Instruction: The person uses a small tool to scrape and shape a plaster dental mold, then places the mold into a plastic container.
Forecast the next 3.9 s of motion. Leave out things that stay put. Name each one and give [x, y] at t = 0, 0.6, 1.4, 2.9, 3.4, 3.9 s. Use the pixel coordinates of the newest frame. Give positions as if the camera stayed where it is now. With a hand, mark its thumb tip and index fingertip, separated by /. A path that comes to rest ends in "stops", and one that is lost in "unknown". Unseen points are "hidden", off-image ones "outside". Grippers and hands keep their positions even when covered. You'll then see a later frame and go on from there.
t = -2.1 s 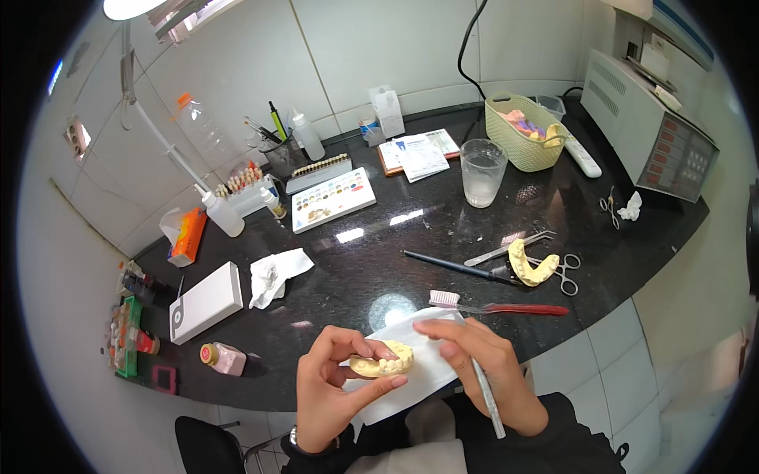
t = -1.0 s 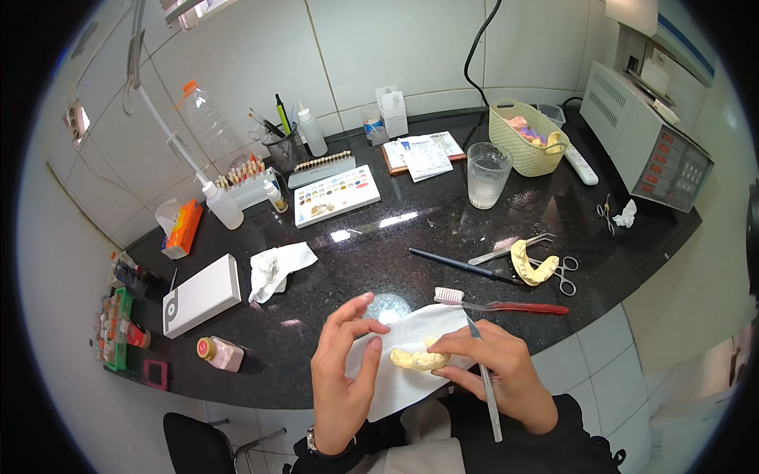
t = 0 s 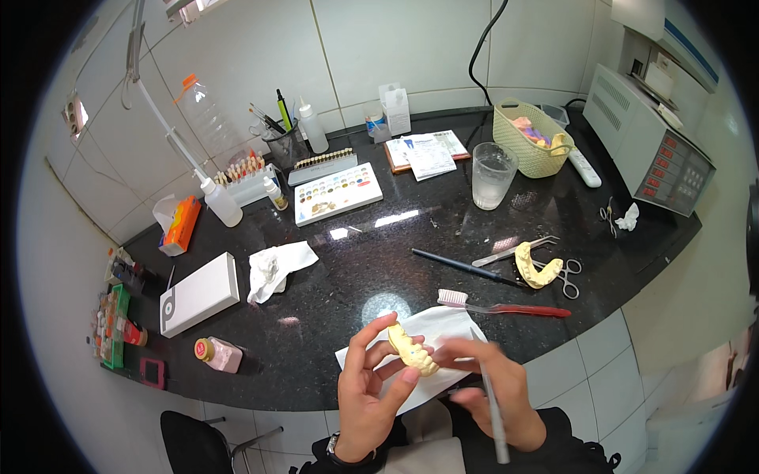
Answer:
metal scalpel: [493, 409] [493, 386] [494, 392] [490, 389] [495, 380] [491, 375]
left hand: [420, 368]/[385, 317] [418, 376]/[376, 331] [420, 374]/[380, 334] [420, 372]/[385, 329] stops
right hand: [441, 405]/[457, 341] [445, 379]/[447, 371] [440, 373]/[436, 370] [439, 374]/[431, 364] [447, 369]/[438, 365] [444, 366]/[436, 365]

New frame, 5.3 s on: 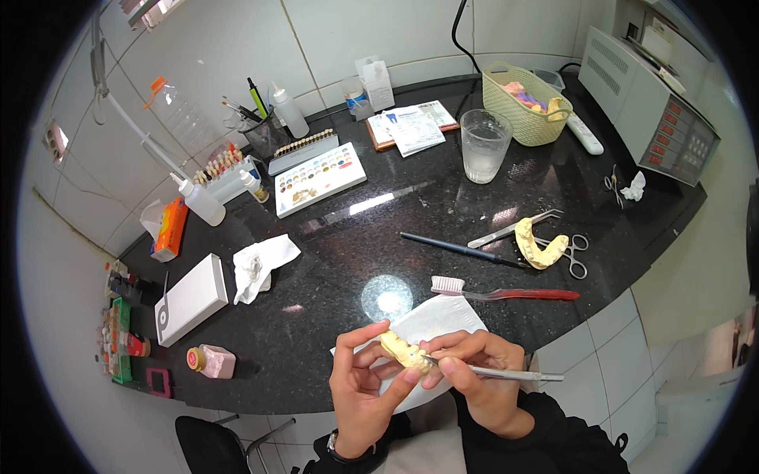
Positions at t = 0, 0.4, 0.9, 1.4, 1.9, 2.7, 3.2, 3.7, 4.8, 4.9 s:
metal scalpel: [495, 373] [495, 374] [501, 387] [505, 382] [499, 383] [503, 382] [504, 387] [516, 380] [494, 383] [494, 382]
left hand: [418, 369]/[379, 322] [417, 366]/[379, 321] [417, 371]/[390, 321] [418, 372]/[390, 321] [416, 367]/[385, 320] [417, 374]/[386, 323] [418, 374]/[385, 325] [424, 378]/[396, 327] [419, 368]/[377, 328] [419, 368]/[377, 328]
right hand: [447, 363]/[437, 359] [442, 364]/[433, 363] [438, 376]/[436, 371] [445, 369]/[439, 364] [441, 369]/[435, 365] [442, 373]/[438, 372] [438, 376]/[438, 376] [450, 379]/[449, 372] [441, 367]/[438, 367] [441, 368]/[437, 368]

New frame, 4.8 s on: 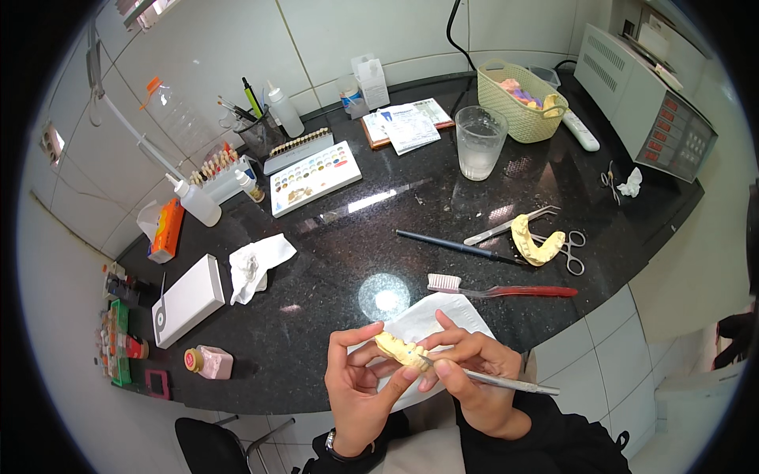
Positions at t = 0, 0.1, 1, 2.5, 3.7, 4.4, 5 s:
yellow plaster dental mold: [401, 352] [400, 351] [395, 357] [345, 368] [327, 349] [334, 348] [333, 351]
metal scalpel: [492, 380] [492, 380] [508, 370] [554, 334] [567, 351] hidden hidden
left hand: [416, 366]/[374, 326] [417, 366]/[374, 326] [406, 374]/[387, 335] [355, 385]/[318, 331] [341, 361]/[308, 314] [345, 362]/[317, 318] [345, 366]/[316, 321]
right hand: [439, 365]/[436, 365] [438, 366]/[435, 366] [449, 359]/[454, 346] [528, 312]/[523, 314] [568, 340]/[562, 339] [576, 354]/[573, 355] [547, 323]/[547, 321]

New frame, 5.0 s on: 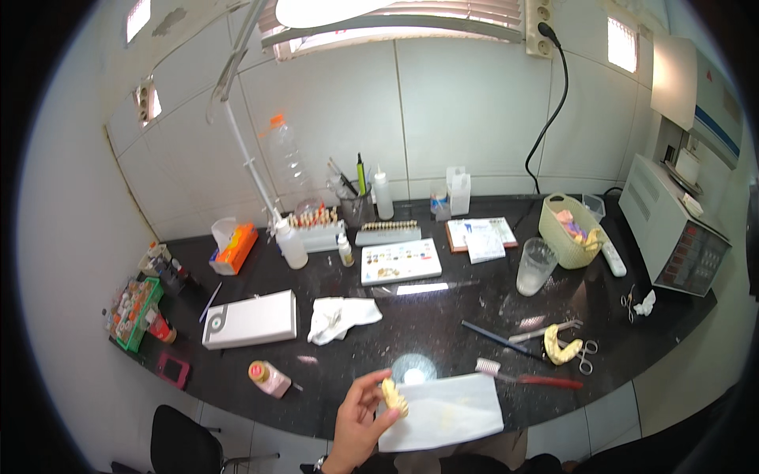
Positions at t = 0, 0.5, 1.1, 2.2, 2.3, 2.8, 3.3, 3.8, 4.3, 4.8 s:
yellow plaster dental mold: [394, 397] [378, 395] [394, 388] [406, 393] [408, 393] [410, 394] [414, 407] [423, 405] stops
metal scalpel: hidden hidden hidden hidden hidden [566, 443] [494, 421] [487, 427] [473, 439] [476, 430]
left hand: [401, 410]/[385, 372] [384, 409]/[373, 376] [396, 401]/[385, 366] [410, 409]/[398, 369] [410, 408]/[397, 370] [413, 411]/[402, 372] [417, 422]/[402, 381] [415, 407]/[424, 379] [407, 399]/[430, 380] [408, 396]/[431, 379]
right hand: [552, 419]/[553, 417] [522, 367]/[524, 363] [516, 393]/[520, 385] [509, 428]/[515, 417] [506, 442]/[511, 432] [568, 437]/[543, 437] [465, 417]/[469, 409] [452, 421]/[456, 410] [436, 426]/[438, 418] [438, 421]/[440, 418]

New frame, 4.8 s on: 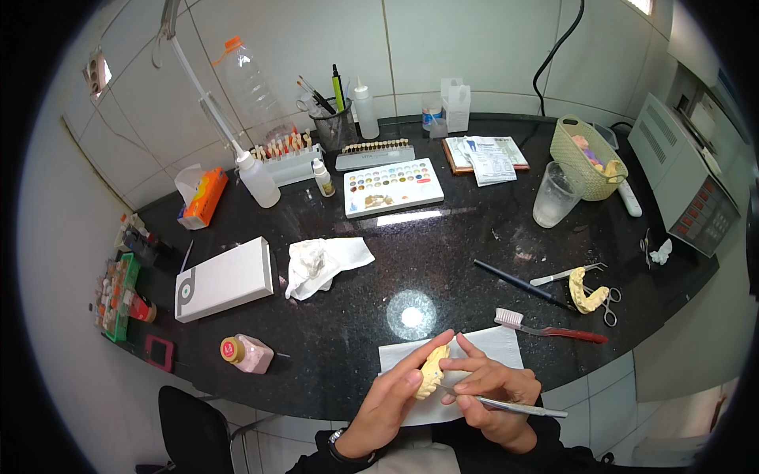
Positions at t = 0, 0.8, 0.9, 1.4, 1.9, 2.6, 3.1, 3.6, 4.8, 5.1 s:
metal scalpel: [504, 405] [503, 408] [503, 404] [501, 399] [505, 404] [512, 388] [507, 403] [510, 401] stops

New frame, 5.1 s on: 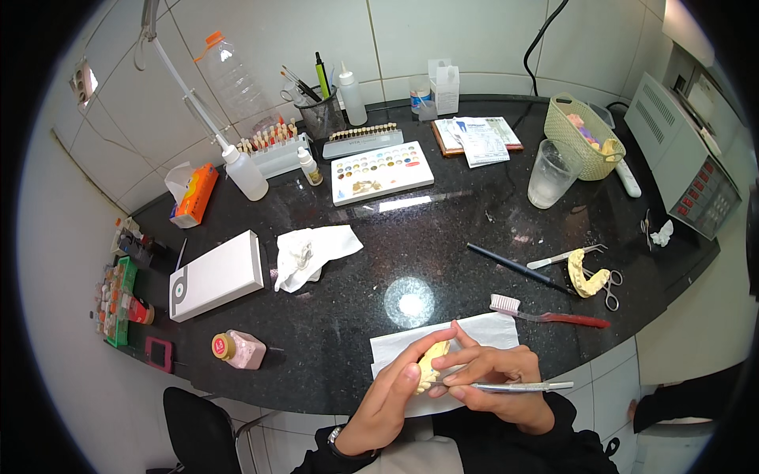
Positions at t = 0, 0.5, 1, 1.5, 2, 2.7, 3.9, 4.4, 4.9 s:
yellow plaster dental mold: [431, 366] [429, 364] [433, 363] [425, 360] [422, 339] [386, 363] [412, 345] [423, 348] [428, 357]
metal scalpel: [504, 387] [506, 389] [512, 394] [513, 386] [544, 370] [570, 339] [525, 412] [518, 402] [530, 376]
red-handled toothbrush: [550, 316] [550, 316] [550, 316] [550, 316] [550, 316] [540, 315] [467, 392] [466, 400] [489, 349]
left hand: [416, 361]/[444, 334] [413, 357]/[446, 333] [419, 361]/[444, 334] [411, 363]/[426, 323] [415, 371]/[433, 326] [383, 372]/[377, 329] [405, 360]/[406, 313] [413, 352]/[428, 312] [416, 356]/[433, 315]
right hand: [455, 392]/[450, 386] [456, 388]/[459, 388] [459, 395]/[457, 391] [467, 379]/[467, 372] [518, 351]/[501, 343] [550, 325]/[550, 307] [481, 400]/[462, 382] [482, 397]/[481, 387] [487, 361]/[490, 356]

